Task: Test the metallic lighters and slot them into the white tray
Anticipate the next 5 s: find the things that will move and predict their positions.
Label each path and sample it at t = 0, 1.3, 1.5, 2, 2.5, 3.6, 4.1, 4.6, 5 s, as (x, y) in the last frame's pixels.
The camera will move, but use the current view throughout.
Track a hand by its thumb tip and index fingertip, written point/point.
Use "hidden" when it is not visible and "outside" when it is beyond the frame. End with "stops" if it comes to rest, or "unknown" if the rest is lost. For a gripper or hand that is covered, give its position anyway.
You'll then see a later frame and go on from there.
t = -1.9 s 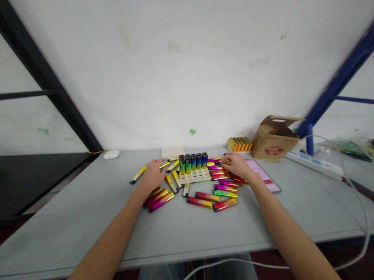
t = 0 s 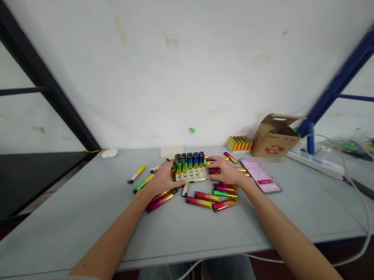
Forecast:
green and gold metallic lighter: hidden (211, 159) (213, 150) (221, 153) (223, 155) (227, 156) (225, 156) (221, 157) (220, 155)
left hand: (185, 182)/(180, 160) (182, 178)/(176, 166) (183, 180)/(175, 166) (186, 180)/(179, 165) (186, 180)/(180, 165) stops
right hand: (208, 178)/(204, 170) (211, 161)/(209, 158) (215, 152)/(211, 153) (215, 151)/(215, 153) (219, 147)/(218, 158) (227, 146)/(229, 160) (225, 148)/(227, 159) (220, 150)/(222, 160) (221, 147)/(216, 151)

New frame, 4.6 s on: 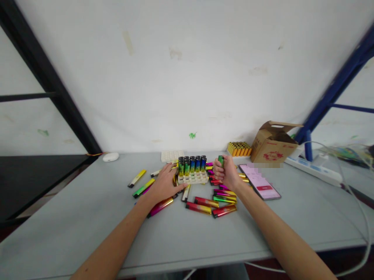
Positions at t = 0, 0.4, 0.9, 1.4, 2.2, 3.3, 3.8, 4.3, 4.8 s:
green and gold metallic lighter: (221, 162) (220, 160) (201, 167) (196, 168) stops
left hand: (187, 184)/(181, 170) (186, 184)/(182, 172) (185, 183)/(181, 170) (185, 183)/(182, 170) (185, 183)/(181, 168) (169, 171)/(171, 170) (172, 166)/(176, 167) (172, 168)/(172, 169) (172, 168)/(172, 167)
right hand: (220, 155)/(222, 165) (221, 153)/(216, 156) (205, 166)/(202, 162) (200, 169)/(199, 163) (207, 167)/(202, 156) (217, 168)/(213, 166) (216, 166)/(216, 166) (217, 166)/(214, 165) (223, 164)/(219, 157)

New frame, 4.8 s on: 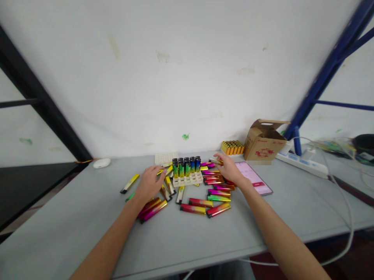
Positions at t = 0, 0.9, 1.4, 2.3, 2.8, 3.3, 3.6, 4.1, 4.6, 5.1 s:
white lighter tray: (188, 179) (188, 179) (188, 179) (188, 179) (187, 179) (186, 177) (186, 173) (185, 171) (184, 176) (184, 176)
green and gold metallic lighter: (188, 169) (188, 169) (188, 169) (188, 169) (188, 169) (185, 167) (184, 163) (184, 162) (183, 166) (183, 167)
left hand: (166, 171)/(166, 170) (162, 168)/(166, 171) (164, 172)/(164, 171) (164, 169)/(157, 158) (182, 187)/(174, 164) (180, 186)/(175, 166) (181, 180)/(174, 162) (180, 178)/(170, 157) (179, 183)/(168, 158) (179, 182)/(173, 162)
right hand: (217, 164)/(213, 157) (213, 165)/(211, 159) (221, 159)/(216, 160) (198, 185)/(199, 160) (197, 186)/(197, 166) unknown

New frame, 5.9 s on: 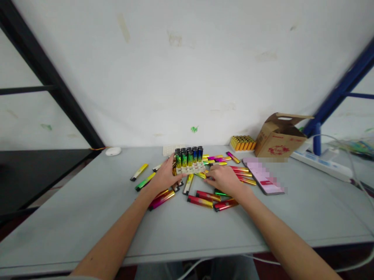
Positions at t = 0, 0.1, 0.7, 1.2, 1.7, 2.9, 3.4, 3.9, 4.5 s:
white lighter tray: (191, 169) (190, 168) (190, 168) (190, 168) (194, 171) (194, 171) (194, 171) (194, 173) (196, 174)
green and gold metallic lighter: (190, 159) (190, 158) (190, 159) (190, 159) (194, 161) (194, 162) (194, 161) (195, 163) (197, 163)
green and gold metallic lighter: (201, 176) (201, 176) (201, 177) (202, 178) (217, 159) (217, 162) (215, 163) (213, 165) (207, 162)
left hand: (185, 174)/(178, 153) (185, 174)/(179, 154) (185, 174)/(174, 150) (185, 175)/(176, 151) (188, 178)/(181, 153) (190, 178)/(181, 152) (190, 176)/(183, 154) (190, 177)/(185, 154) (192, 179)/(187, 155)
right hand: (206, 179)/(211, 180) (209, 178)/(210, 181) (206, 181)/(208, 181) (202, 180)/(201, 178) (220, 149)/(214, 160) (216, 157)/(216, 165) (213, 157)/(213, 165) (214, 153)/(210, 163) (209, 160)/(208, 157)

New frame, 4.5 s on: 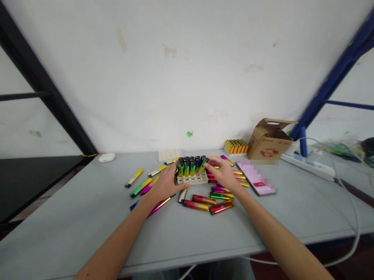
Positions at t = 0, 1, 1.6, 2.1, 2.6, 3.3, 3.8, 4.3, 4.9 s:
green and gold metallic lighter: (221, 196) (221, 196) (221, 196) (221, 196) (221, 196) (219, 194) (216, 175) (219, 164) (221, 165)
left hand: (188, 184)/(183, 160) (187, 184)/(183, 163) (162, 166)/(164, 164) (158, 165)/(162, 165) (166, 171)/(168, 168) (176, 174)/(175, 170) (186, 183)/(180, 162) (184, 179)/(180, 164) (184, 178)/(180, 164)
right hand: (204, 164)/(203, 162) (205, 167)/(201, 157) (200, 185)/(202, 159) (199, 183)/(200, 163) (215, 180)/(216, 179) (211, 199)/(209, 193) (210, 170)/(210, 167) (218, 152)/(214, 161) (220, 153)/(219, 165)

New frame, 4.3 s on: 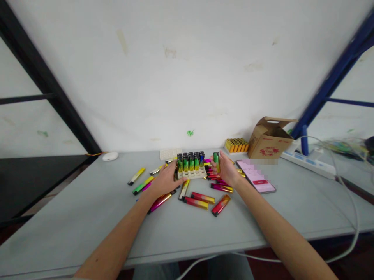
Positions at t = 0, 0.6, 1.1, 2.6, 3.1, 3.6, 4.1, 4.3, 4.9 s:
right hand: (217, 150)/(214, 159) (219, 152)/(218, 163) (219, 152)/(219, 162) (218, 154)/(215, 162) (218, 153)/(214, 159) (220, 155)/(222, 164) (218, 155)/(219, 162) (217, 155)/(218, 163) (216, 152)/(213, 157)

